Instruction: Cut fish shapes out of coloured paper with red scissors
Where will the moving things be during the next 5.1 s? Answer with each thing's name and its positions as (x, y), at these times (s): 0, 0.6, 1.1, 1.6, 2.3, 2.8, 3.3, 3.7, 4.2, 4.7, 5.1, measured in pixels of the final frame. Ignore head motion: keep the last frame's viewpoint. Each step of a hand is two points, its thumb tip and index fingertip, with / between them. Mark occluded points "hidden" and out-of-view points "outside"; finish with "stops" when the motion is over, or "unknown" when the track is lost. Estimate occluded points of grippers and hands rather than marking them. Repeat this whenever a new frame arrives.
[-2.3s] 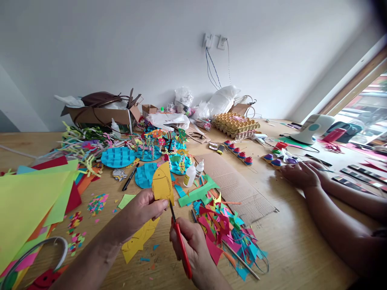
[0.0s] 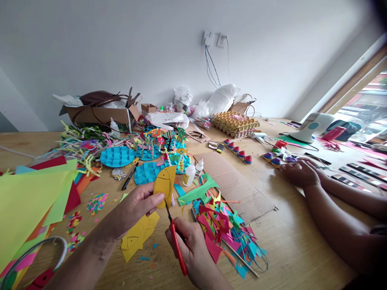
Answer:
red-handled scissors: (174, 231) (175, 229) (183, 227) stops
yellow paper fish: (164, 186) (162, 187) (165, 193) (165, 195) (165, 197) (166, 200) (165, 199) (166, 199) (167, 200) stops
left hand: (164, 195)/(162, 205) (168, 194)/(165, 198) (175, 197)/(171, 203) (175, 200)/(168, 206) (179, 201)/(173, 201) (179, 200)/(180, 195) (178, 200)/(178, 194) (178, 200)/(178, 193) (180, 201)/(182, 195) (178, 200)/(179, 192) (180, 200)/(182, 202)
right hand: (166, 227)/(177, 245) (166, 227)/(174, 248) (179, 218)/(171, 239) (179, 219)/(170, 237) (180, 219)/(171, 239) (180, 219)/(175, 242) (180, 221)/(177, 242) (180, 223)/(178, 245) (179, 221)/(175, 245) stops

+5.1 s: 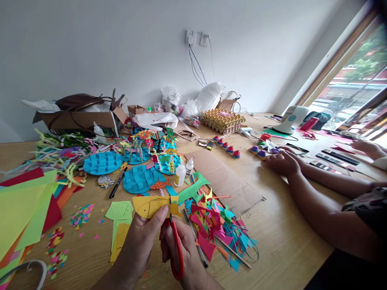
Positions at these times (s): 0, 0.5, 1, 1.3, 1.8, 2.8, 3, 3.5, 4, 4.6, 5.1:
red-handled scissors: (173, 230) (181, 240) (206, 240) (197, 205) (174, 179) (165, 178) (161, 179) (146, 218) (147, 219) stops
yellow paper fish: (155, 206) (166, 209) (172, 212) (164, 211) (145, 181) (130, 181) (133, 182) (109, 176) (118, 177) (123, 177) (123, 178)
left hand: (167, 204)/(170, 205) (178, 211)/(185, 206) (184, 221)/(183, 224) (173, 219)/(174, 216) (127, 180)/(142, 188) (139, 192)/(147, 180) (140, 194)/(149, 182) (125, 185)/(125, 183) (132, 185)/(132, 184) (136, 186)/(137, 186) (136, 186)/(139, 183)
right hand: (166, 225)/(165, 247) (178, 232)/(168, 256) (205, 228)/(195, 249) (178, 218)/(185, 211) (154, 187)/(162, 183) (141, 190)/(150, 183) (138, 191)/(148, 184) (137, 214)/(144, 231) (136, 217)/(146, 234) (139, 213)/(149, 231) (141, 216)/(151, 232)

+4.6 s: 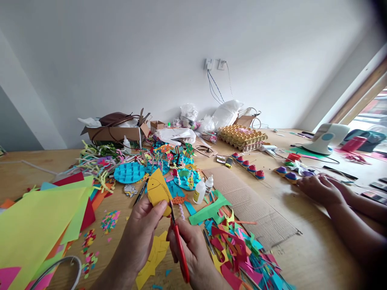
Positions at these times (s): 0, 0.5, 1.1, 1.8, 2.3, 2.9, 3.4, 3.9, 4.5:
yellow paper fish: (158, 190) (159, 191) (156, 193) (161, 198) (162, 204) (162, 203) (161, 201) (159, 198) (158, 196)
left hand: (169, 200)/(169, 200) (170, 200)/(172, 198) (165, 198)/(165, 200) (174, 203)/(170, 208) (177, 204)/(171, 212) (176, 205)/(172, 212) (174, 203)/(173, 208) (170, 201)/(171, 203) (168, 199)/(170, 200)

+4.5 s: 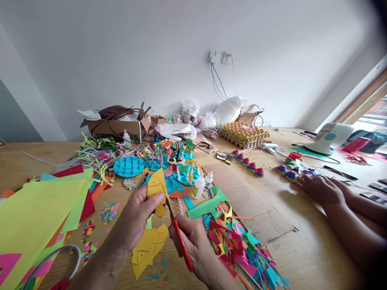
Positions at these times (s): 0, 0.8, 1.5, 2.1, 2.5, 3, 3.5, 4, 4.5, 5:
left hand: (168, 193)/(170, 194) (171, 196)/(166, 203) (172, 196)/(169, 202) (175, 199)/(172, 201) (174, 201)/(170, 205) (170, 198)/(165, 205) (170, 196)/(167, 202) (169, 199)/(166, 209) (169, 198)/(168, 203) (173, 201)/(175, 201)

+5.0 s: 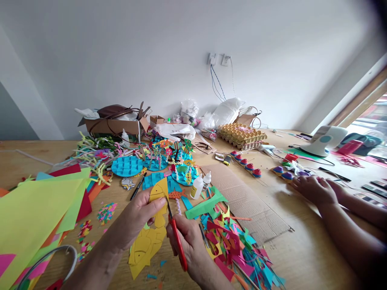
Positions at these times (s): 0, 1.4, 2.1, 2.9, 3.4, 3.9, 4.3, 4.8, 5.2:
yellow paper fish: (159, 196) (161, 198) (160, 199) (156, 203) (161, 204) stops
left hand: (171, 201)/(174, 201) (171, 197)/(176, 188) (167, 195)/(174, 187) (164, 200)/(172, 196) (171, 200)/(176, 196) (172, 200)/(178, 195) (170, 197)/(170, 202) (171, 198)/(164, 207) (172, 198)/(166, 207)

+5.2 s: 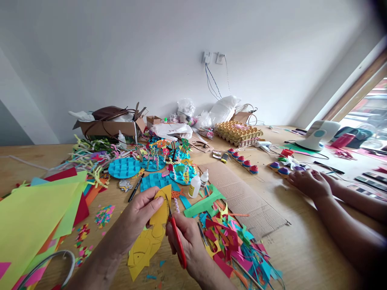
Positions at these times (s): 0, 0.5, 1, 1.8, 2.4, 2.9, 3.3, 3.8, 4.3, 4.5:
red-handled scissors: (173, 223) (172, 224) (172, 225) (171, 228) (170, 228) (170, 230) (186, 239) (203, 255) (217, 260) (219, 260)
yellow paper fish: (161, 205) (160, 205) (158, 208) (158, 210) (158, 213) (157, 214) (171, 228) (183, 244) (188, 247) (190, 246)
left hand: (168, 198)/(163, 208) (168, 197)/(162, 208) (167, 202)/(163, 209) (165, 204)/(162, 213) (163, 205)/(160, 213) (162, 207)/(162, 213) (186, 220)/(187, 224) (201, 235)/(202, 241) (208, 239)/(212, 246) (209, 238)/(214, 247)
right hand: (166, 220)/(174, 240) (166, 220)/(175, 239) (166, 221)/(176, 239) (165, 225)/(175, 242) (163, 225)/(173, 241) (164, 226)/(175, 245) (179, 236)/(189, 257) (195, 252)/(210, 272) (206, 255)/(226, 276) (208, 256)/(228, 278)

